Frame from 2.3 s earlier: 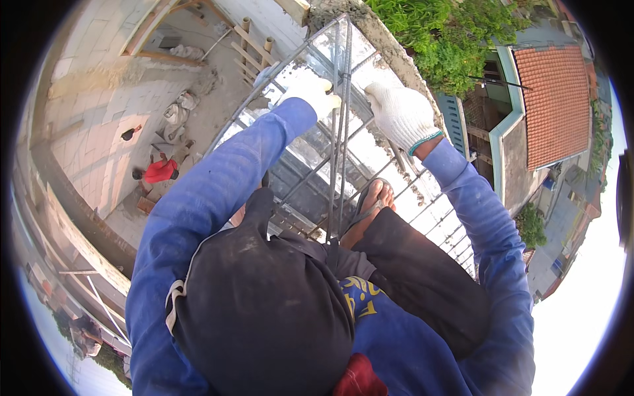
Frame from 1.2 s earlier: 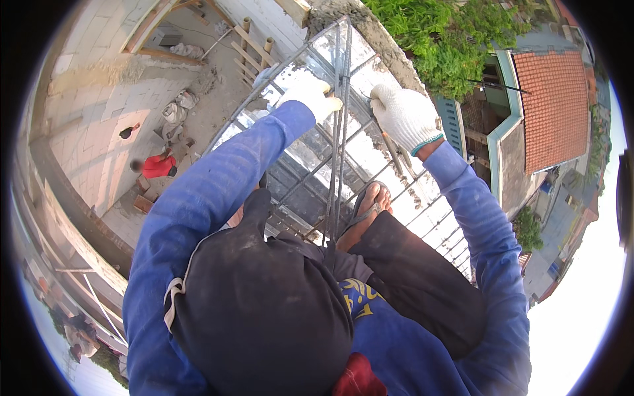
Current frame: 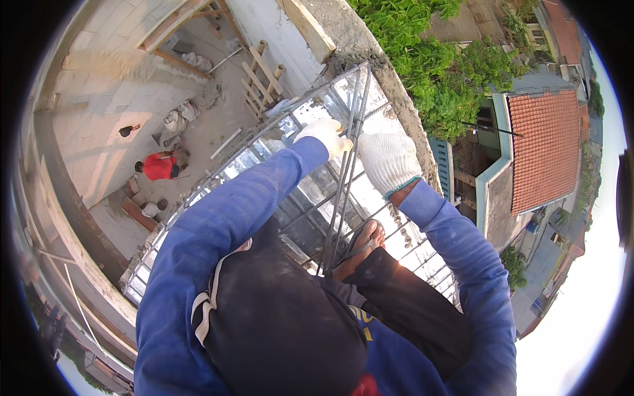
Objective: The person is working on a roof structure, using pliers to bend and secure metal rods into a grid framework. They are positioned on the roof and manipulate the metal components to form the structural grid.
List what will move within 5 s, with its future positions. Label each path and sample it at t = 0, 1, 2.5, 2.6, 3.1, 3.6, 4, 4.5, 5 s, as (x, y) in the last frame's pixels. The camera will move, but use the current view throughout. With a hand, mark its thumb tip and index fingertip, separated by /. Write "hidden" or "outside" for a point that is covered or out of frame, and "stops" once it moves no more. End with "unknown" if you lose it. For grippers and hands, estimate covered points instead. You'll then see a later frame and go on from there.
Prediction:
left hand: (350, 146)/(336, 130) (365, 145)/(357, 136) (357, 137)/(359, 127) (358, 137)/(359, 130) (354, 140)/(362, 130) (351, 140)/(354, 124) (355, 138)/(355, 124) stops
right hand: (369, 151)/(372, 151) (364, 140)/(372, 140) (366, 141)/(367, 136) (360, 135)/(361, 129) (359, 114)/(361, 111) (365, 122)/(358, 115) (368, 132)/(355, 123) (365, 129)/(362, 126) (362, 132)/(371, 135)

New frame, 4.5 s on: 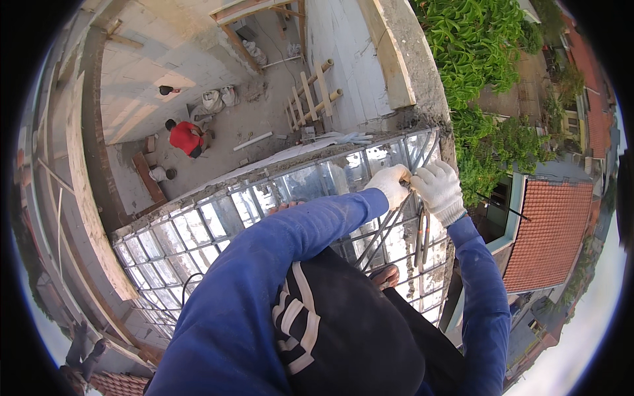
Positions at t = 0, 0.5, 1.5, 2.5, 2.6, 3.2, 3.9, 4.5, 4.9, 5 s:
long metal pliers with orange-marked handles: (423, 232) (423, 232) (427, 224) (430, 196) (430, 197) (430, 204) (428, 201) (425, 206) (430, 195) (430, 195)
right hand: (420, 186)/(419, 183) (413, 187)/(419, 191) (423, 248)/(432, 245) (462, 215)/(454, 190) (462, 215)/(454, 189) (441, 228)/(449, 223) (445, 222)/(446, 225) (433, 234)/(432, 229) (452, 215)/(461, 199) (450, 214)/(460, 203)

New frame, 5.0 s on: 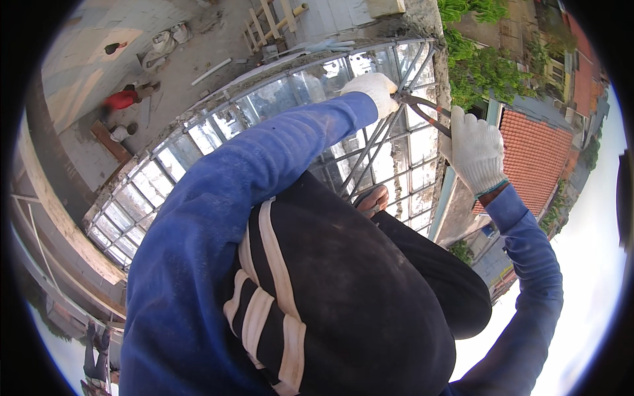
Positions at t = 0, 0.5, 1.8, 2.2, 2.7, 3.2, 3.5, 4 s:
long metal pliers with orange-marked handles: (428, 111) (427, 118) (425, 122) (407, 124) (411, 119) (422, 124) (421, 123) (427, 113)
left hand: (393, 106)/(388, 93) (394, 105)/(389, 95) (393, 105)/(389, 95) (393, 105)/(387, 91) (400, 126)/(386, 116) (420, 128)/(419, 135) (420, 129)/(420, 133) (425, 113)/(426, 119)
right hand: (448, 134)/(459, 123) (437, 135)/(436, 138) (434, 136)/(434, 146) (422, 147)/(420, 151) (430, 141)/(424, 144) (439, 132)/(442, 122) (440, 129)/(442, 116) (457, 136)/(453, 111)

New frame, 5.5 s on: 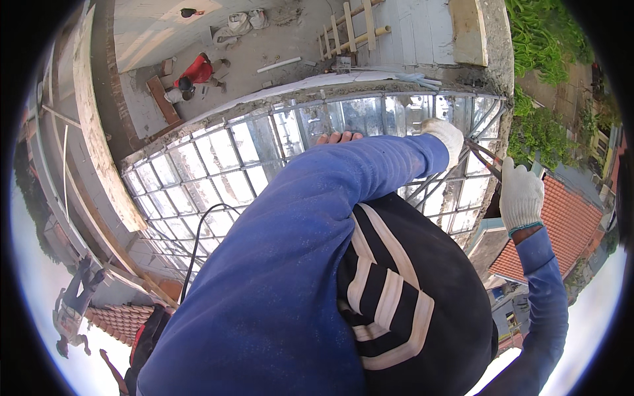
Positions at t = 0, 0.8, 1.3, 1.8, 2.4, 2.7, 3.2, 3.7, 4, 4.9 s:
long metal pliers with orange-marked handles: (487, 159) (487, 154) (487, 160) (485, 159) (480, 173) (481, 173) (480, 171) (487, 162) (487, 167) (488, 167)
left hand: (452, 159)/(443, 147) (451, 159)/(442, 145) (451, 158)/(441, 145) (451, 158)/(442, 145) (452, 160)/(442, 146) (451, 159)/(444, 142) (451, 161)/(466, 132) (448, 154)/(452, 137) stops
right hand: (510, 179)/(512, 169) (515, 168)/(511, 152) (510, 175)/(512, 166) (508, 175)/(511, 169) (480, 202)/(477, 191) (476, 206)/(489, 170) (486, 203)/(500, 165) (499, 186)/(511, 181) (496, 191)/(498, 197) (497, 198)/(507, 172)

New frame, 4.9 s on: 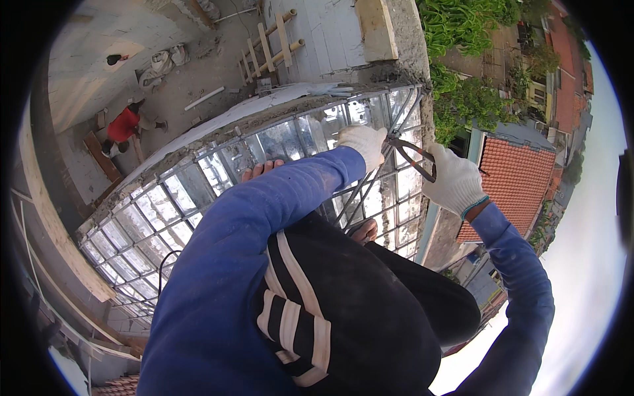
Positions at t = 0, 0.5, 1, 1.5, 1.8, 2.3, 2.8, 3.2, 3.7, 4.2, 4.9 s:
long metal pliers with orange-marked handles: (415, 156) (415, 164) (414, 148) (411, 163) (404, 162) (394, 167) (393, 247) (354, 281) (357, 266) (347, 271) (347, 271)
left hand: (379, 159)/(375, 138) (379, 159)/(375, 138) (380, 158)/(374, 138) (379, 158)/(375, 139) (378, 158)/(374, 138) (377, 159)/(373, 135) (374, 161)/(364, 129) (370, 157)/(357, 129) (360, 142)/(353, 120) (348, 190)/(322, 156) (338, 187)/(331, 170)
right hand: (431, 182)/(436, 155) (420, 180)/(421, 186) (439, 169)/(439, 149) (416, 185)/(417, 190) (414, 196)/(425, 173) (409, 198)/(411, 185) (399, 275)/(404, 255) (345, 293)/(353, 285) (349, 263)/(348, 259) (315, 235)/(316, 235) (313, 233)/(315, 233)

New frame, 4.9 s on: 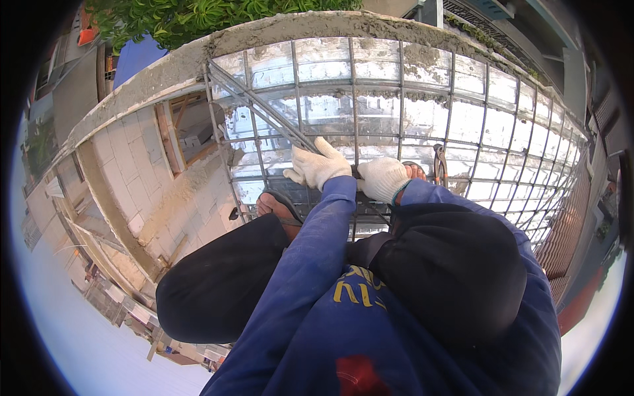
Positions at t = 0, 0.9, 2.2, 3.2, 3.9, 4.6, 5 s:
coil of thin tie wire: hidden (472, 293) (472, 293) (484, 266) (496, 238) (493, 238) (498, 240)
left hand: (321, 139)/(296, 145) (293, 125)/(274, 136) (261, 106)/(254, 119) (354, 75)/(315, 62) (454, 209)/(449, 206) (452, 209)/(446, 208) (460, 201)/(457, 204)
right hand: (358, 185)/(369, 178) (496, 287)/(491, 285) (389, 304)/(386, 307) (475, 253)/(465, 249) (441, 221)/(431, 223) stops

